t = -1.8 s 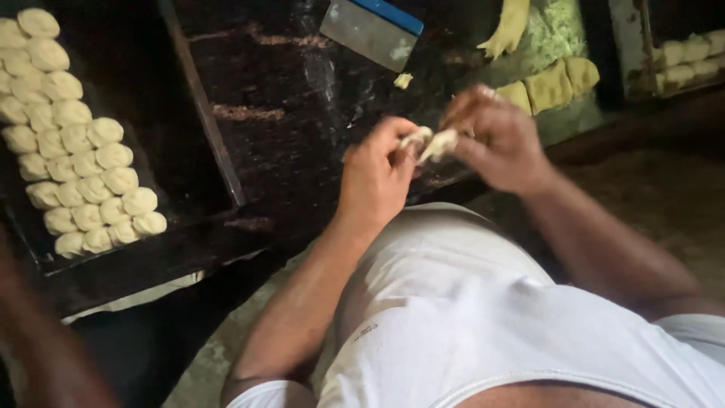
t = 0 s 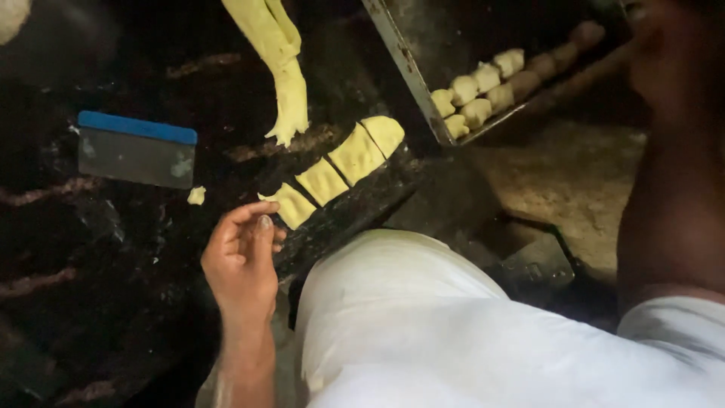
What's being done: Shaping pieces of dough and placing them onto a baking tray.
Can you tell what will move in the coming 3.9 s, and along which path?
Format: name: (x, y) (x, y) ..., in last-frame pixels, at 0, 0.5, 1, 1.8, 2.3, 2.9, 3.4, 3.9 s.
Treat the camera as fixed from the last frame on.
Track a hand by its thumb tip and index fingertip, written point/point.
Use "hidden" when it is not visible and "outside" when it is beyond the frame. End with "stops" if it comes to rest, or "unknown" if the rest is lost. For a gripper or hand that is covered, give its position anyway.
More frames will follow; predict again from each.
ragged-edged dough piece: (290, 205) (290, 205) (290, 205) (240, 240) (189, 253) (247, 229) (250, 241) (289, 221)
left hand: (268, 219)/(269, 206) (271, 220)/(271, 207) (225, 237)/(224, 221) (262, 234)/(257, 219) (224, 241)/(212, 239) (265, 236)/(234, 192) (256, 230)/(245, 217) (305, 235)/(302, 219)

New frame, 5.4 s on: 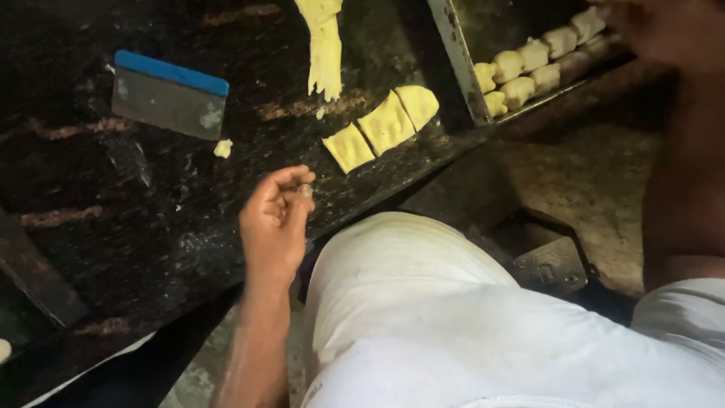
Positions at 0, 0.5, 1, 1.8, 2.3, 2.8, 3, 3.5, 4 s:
ragged-edged dough piece: (588, 23) (590, 2) stops
square dough piece: (348, 148) (348, 148) (348, 148) (223, 203) (272, 203) (249, 207) (250, 212) (267, 194) (277, 185)
left hand: (308, 192)/(304, 171) (285, 206)/(287, 187) (289, 201)/(291, 187) (268, 193)/(264, 179) (296, 192)/(292, 180) (272, 179)/(288, 168) (272, 189)/(269, 170) (289, 188)/(278, 198) (299, 181)/(276, 170)
right hand: (604, 12)/(598, 2) (646, 10)/outside (469, 48)/(455, 10) (384, 26)/(372, 16) (316, 196)/(311, 181) (300, 212)/(284, 191) (310, 198)/(301, 192) (369, 187)/(359, 186) (323, 155)/(314, 137)

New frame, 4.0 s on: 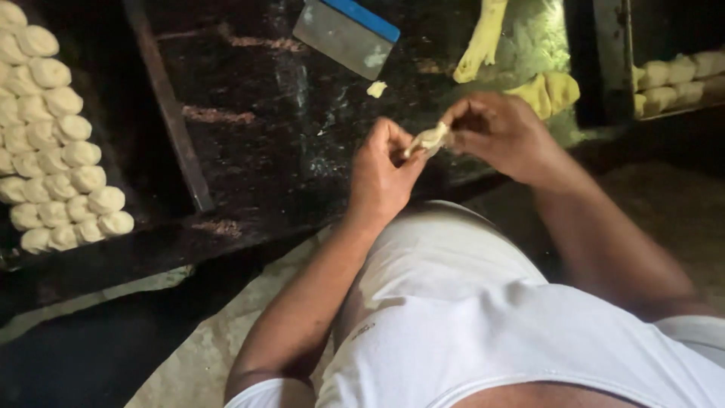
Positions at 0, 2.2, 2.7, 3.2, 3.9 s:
square dough piece: (428, 141) outside stops
wide square dough piece: (530, 96) (530, 96) (530, 96) (479, 159) (462, 140)
left hand: (426, 150)/(407, 135) (458, 148)/(464, 129) (449, 149)/(451, 136) (473, 161)/(469, 139) (459, 149)/(445, 146)

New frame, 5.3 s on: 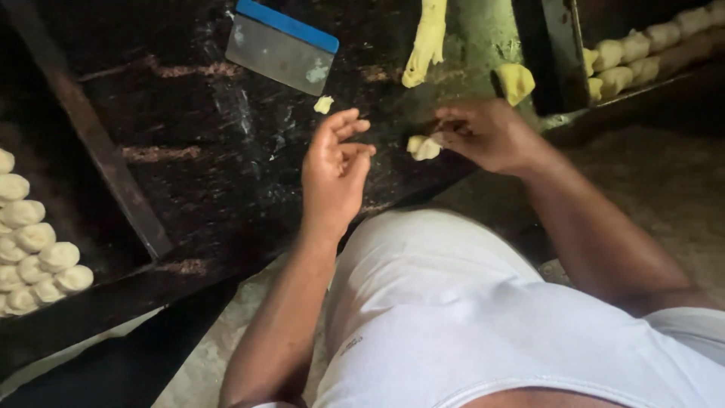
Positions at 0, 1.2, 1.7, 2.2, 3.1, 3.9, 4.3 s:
wide square dough piece: (424, 147) outside outside outside hidden hidden hidden
rounded dough end piece: (514, 82) (514, 82) (514, 82) (514, 82) (397, 164) (395, 141) (398, 140)
left hand: (368, 156)/(358, 113) (392, 149)/(391, 134) (401, 154)/(400, 140) (382, 154)/(379, 138) (394, 169)/(396, 157) (398, 159)/(400, 140) (387, 137)/(403, 124)
right hand: (437, 141)/(430, 119) outside unknown

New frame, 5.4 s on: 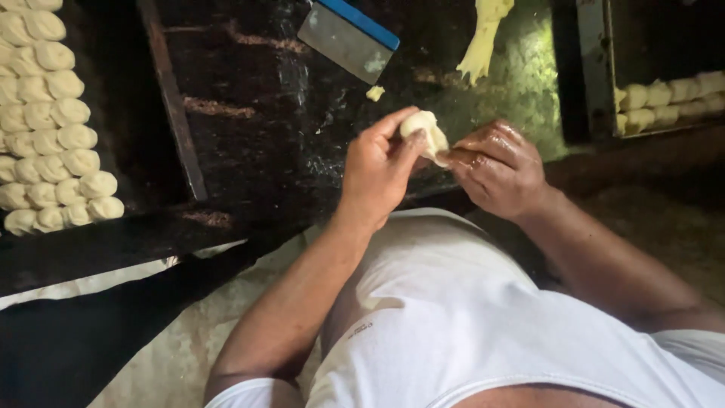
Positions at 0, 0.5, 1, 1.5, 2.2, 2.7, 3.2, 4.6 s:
rounded dough end piece: (424, 134) (435, 155) (445, 152) (639, 80) stops
long dough strip: (484, 34) (484, 34) (484, 34) (484, 34) (484, 34) (484, 34) (507, 29) (437, 122)
left hand: (427, 138)/(430, 120) (410, 135)/(361, 74) (383, 168)/(369, 115) (392, 163)/(382, 117) (382, 172)/(380, 140) (355, 168)/(344, 141) (338, 199)/(331, 177) (387, 147)/(388, 127)
right hand: (450, 161)/(449, 153) (446, 154)/(442, 141) (452, 169)/(450, 134) (680, 106)/(687, 69) (623, 89)/(616, 68) (436, 141)/(426, 118) outside (432, 151)/(449, 102)

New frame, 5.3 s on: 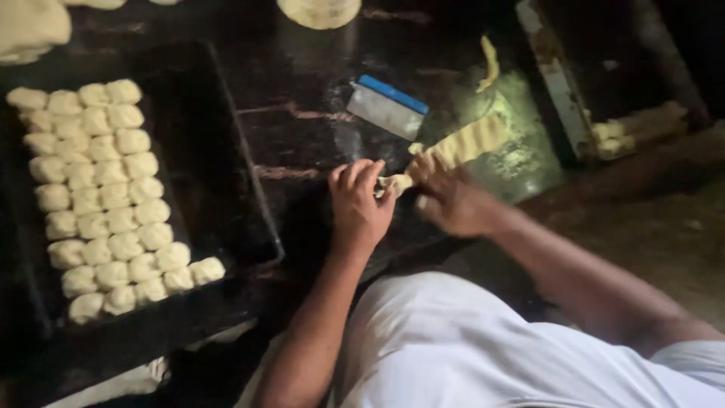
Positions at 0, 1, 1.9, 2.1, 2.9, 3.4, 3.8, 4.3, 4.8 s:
blue-handled dough scraper: (387, 108) (360, 81) (504, 68) (501, 62) (411, 50) stops
long dough strip: (453, 151) (478, 99) stops
small ragged dough piece: hidden hidden (394, 150) (394, 150) (394, 143) (366, 168) (404, 164) (406, 165) (436, 156)
left hand: (396, 183)/(382, 159) (390, 179)/(370, 156) (376, 174)/(359, 150) (378, 174)/(359, 147) (372, 166)/(359, 150) (377, 184)/(363, 161) (414, 178)/(411, 158) (401, 160)/(407, 153) (436, 172)/(422, 161)
right hand: (421, 203)/(416, 164) (370, 88)/(372, 51) (496, 85)/(499, 64) (495, 70)/(499, 53) (401, 164)/(397, 151) (400, 132)/(404, 128) (410, 155)/(409, 140) (425, 181)/(419, 162) (441, 153)/(436, 147)

